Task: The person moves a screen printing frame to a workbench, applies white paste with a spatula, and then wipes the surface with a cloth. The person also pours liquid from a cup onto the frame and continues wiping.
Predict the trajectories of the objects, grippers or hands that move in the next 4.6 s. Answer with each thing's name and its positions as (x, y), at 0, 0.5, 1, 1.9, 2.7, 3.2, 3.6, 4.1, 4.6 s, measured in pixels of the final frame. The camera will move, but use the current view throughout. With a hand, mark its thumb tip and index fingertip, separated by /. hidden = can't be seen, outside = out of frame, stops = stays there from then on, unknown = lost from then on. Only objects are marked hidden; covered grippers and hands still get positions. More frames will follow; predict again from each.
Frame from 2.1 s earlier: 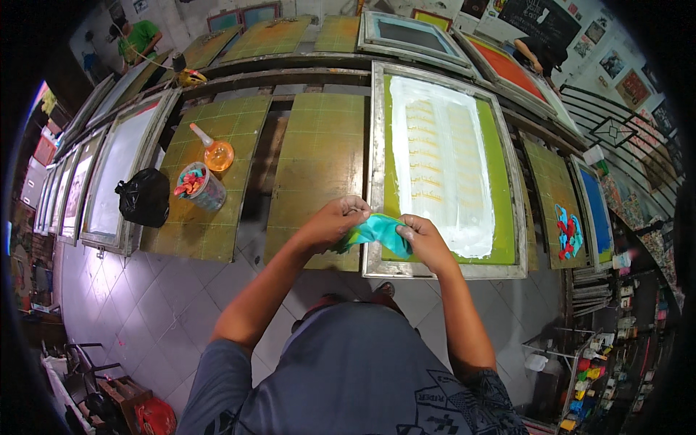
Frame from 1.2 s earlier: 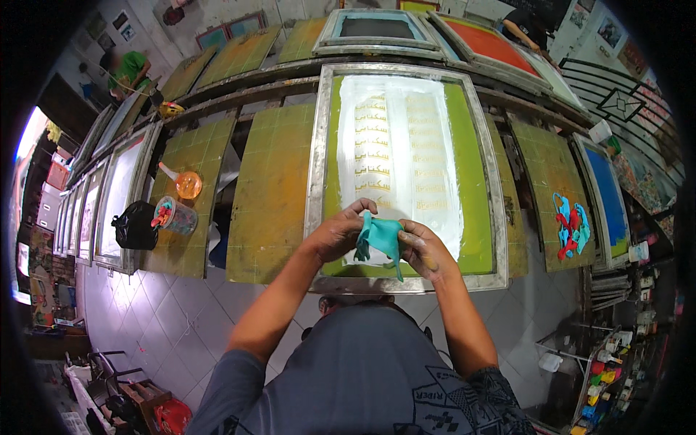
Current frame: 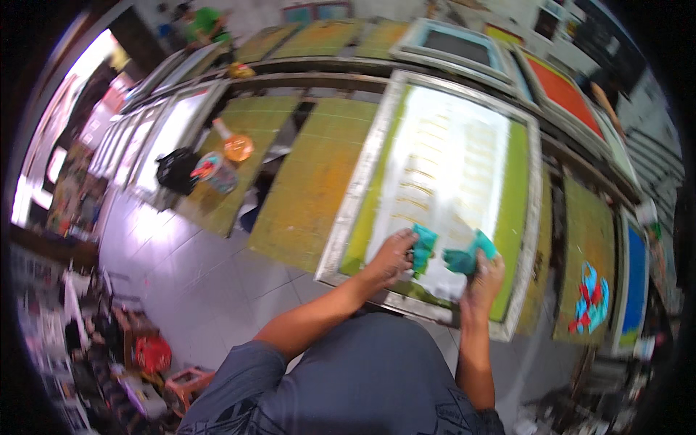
teal wiping cloth: (471, 254) (480, 292) (483, 296) (440, 287) (430, 302) (430, 318) (435, 319) (472, 355) (508, 373)
teal and green cloth scrap: (422, 248) (277, 198) (209, 164) (229, 198) (215, 164) stops
orange spray bottle: (236, 146) (236, 146) (236, 146) (236, 146) (236, 146) (242, 143) (252, 129) (381, 135) (411, 141)
left hand: (415, 235)/(420, 236) (273, 192)/(273, 190) (207, 161)/(198, 154) (225, 205)/(222, 201) (216, 146)/(206, 139) (240, 135)/(232, 121) (252, 99)/(254, 90) (400, 99)/(397, 104) (441, 110)/(434, 110)
right hand: (480, 252)/(483, 245) (493, 275)/(486, 267) (497, 286)/(491, 276) (453, 277)/(451, 267) (447, 293)/(446, 282) (450, 314)/(449, 304) (457, 315)/(455, 305) (492, 355)/(490, 345) (524, 372)/(522, 363)

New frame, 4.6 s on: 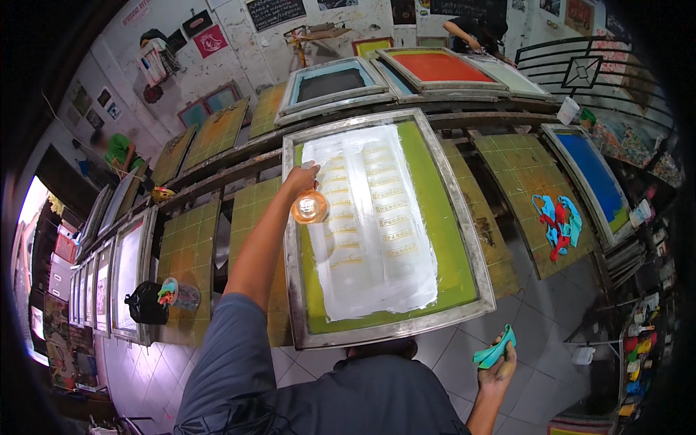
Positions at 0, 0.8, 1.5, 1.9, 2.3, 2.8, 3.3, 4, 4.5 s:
teal wiping cloth: (495, 350) (520, 347) (521, 348) (517, 351) (517, 361) (497, 400) (516, 411) (535, 393) (515, 399)
orange spray bottle: (310, 204) (363, 194) (339, 226) (318, 243) (322, 256) (340, 278) (371, 285) (368, 320) (332, 344)
left hand: (320, 165)/(317, 167) (382, 156)/(374, 165) (352, 185)/(344, 188) (329, 203)/(321, 205) (330, 216)/(319, 212) (354, 238)/(349, 243) (395, 247)/(385, 250) (383, 280)/(371, 288) (334, 308)/(327, 303)
right hand: (510, 341)/(504, 334) (536, 337)/(530, 331) (535, 337)/(529, 331) (532, 340)/(526, 334) (532, 350)/(526, 344) (514, 391)/(508, 385) (532, 402)/(526, 396) (549, 382)/(542, 378) (530, 387)/(523, 382)

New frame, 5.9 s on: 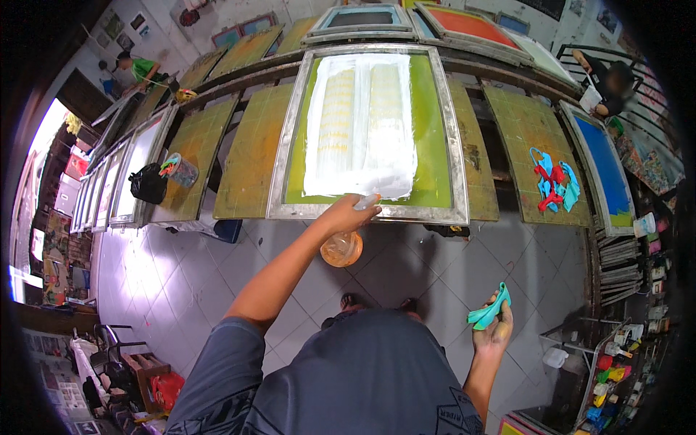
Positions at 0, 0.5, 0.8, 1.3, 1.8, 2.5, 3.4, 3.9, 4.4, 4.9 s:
teal wiping cloth: (489, 310) (479, 311) (464, 303) (409, 301) (421, 277) (469, 230) (472, 223) (459, 221) (416, 232) (420, 238)
orange spray bottle: (343, 245) (317, 246) (277, 255) (228, 290) (290, 231) (303, 202) (284, 216) (270, 218) (248, 204) (262, 151)
left hand: (376, 210)/(364, 215) (340, 204)/(339, 202) (288, 211)/(287, 218) (252, 241)/(251, 227) (336, 199)/(328, 199) (340, 191)/(329, 198) (310, 197)/(295, 203) (298, 199)/(287, 211) (284, 192)/(278, 199) (288, 126)/(284, 130)
right hand: (507, 299)/(498, 292) (496, 299)/(489, 292) (480, 292)/(474, 285) (410, 299)/(410, 277) (436, 264)/(430, 258) (483, 218)/(474, 214) (484, 209)/(476, 206) (472, 207)/(464, 203) (430, 221)/(424, 215) (436, 225)/(432, 221)

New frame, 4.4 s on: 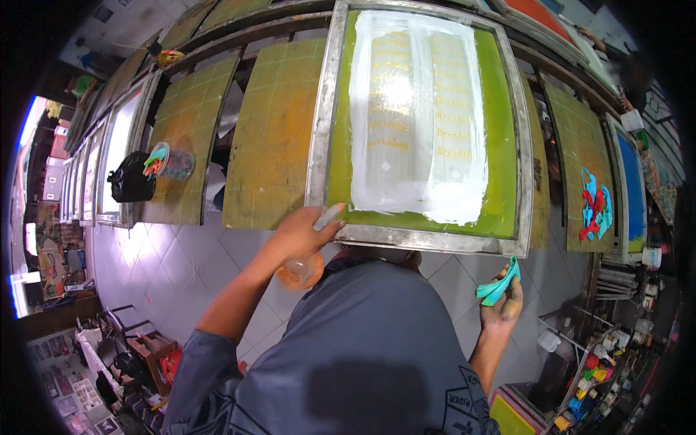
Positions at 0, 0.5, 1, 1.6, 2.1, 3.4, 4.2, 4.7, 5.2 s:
teal wiping cloth: (498, 285) (502, 295) (520, 298) (509, 289) (493, 257) (453, 199) (442, 203) (399, 193) (396, 179)
orange spray bottle: (301, 265) (315, 171) (349, 87) (292, 76) (196, 120) stops
left hand: (342, 224)/(327, 225) (345, 117)/(333, 118) (370, 39)/(349, 53) (281, 36)/(277, 44) (181, 100)/(170, 110) (274, 149)/(248, 136) (327, 188)/(312, 157) unknown
right hand: (515, 276)/(508, 266) (523, 287)/(516, 277) (540, 291)/(534, 282) (529, 282)/(522, 274) (506, 254)/(506, 244) (461, 210)/(459, 202) (451, 210)/(450, 203) (407, 204)/(404, 194) (399, 194)/(400, 185)

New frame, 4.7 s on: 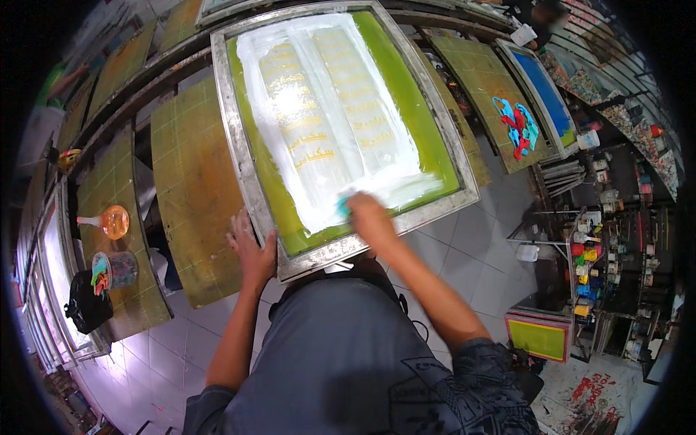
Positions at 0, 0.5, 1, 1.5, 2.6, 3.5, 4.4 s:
teal wiping cloth: (345, 207) (338, 195) (381, 193) (391, 185) (354, 204) (401, 157) (421, 142)
right hand: (357, 213)/(350, 205) (347, 208)/(344, 199) (391, 200)/(385, 192) (394, 196)/(388, 185) (362, 211)/(360, 208) (398, 169)/(395, 165) (405, 150)/(418, 138)

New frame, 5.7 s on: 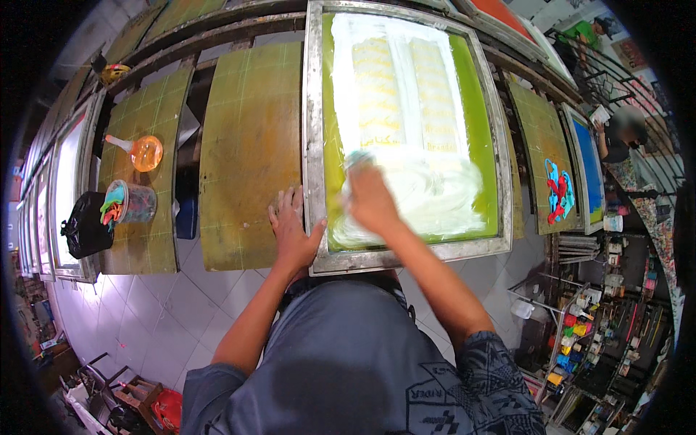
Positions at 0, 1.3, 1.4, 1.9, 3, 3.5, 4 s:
teal wiping cloth: (358, 161) (450, 138) (463, 130) (452, 96) (407, 111) (339, 130) (336, 117)
right hand: (350, 198)/(362, 167) (427, 161)/(442, 136) (438, 152)/(454, 130) (425, 112)/(444, 97) (418, 151)/(407, 118) (368, 169)/(345, 135) (362, 156)/(339, 121)

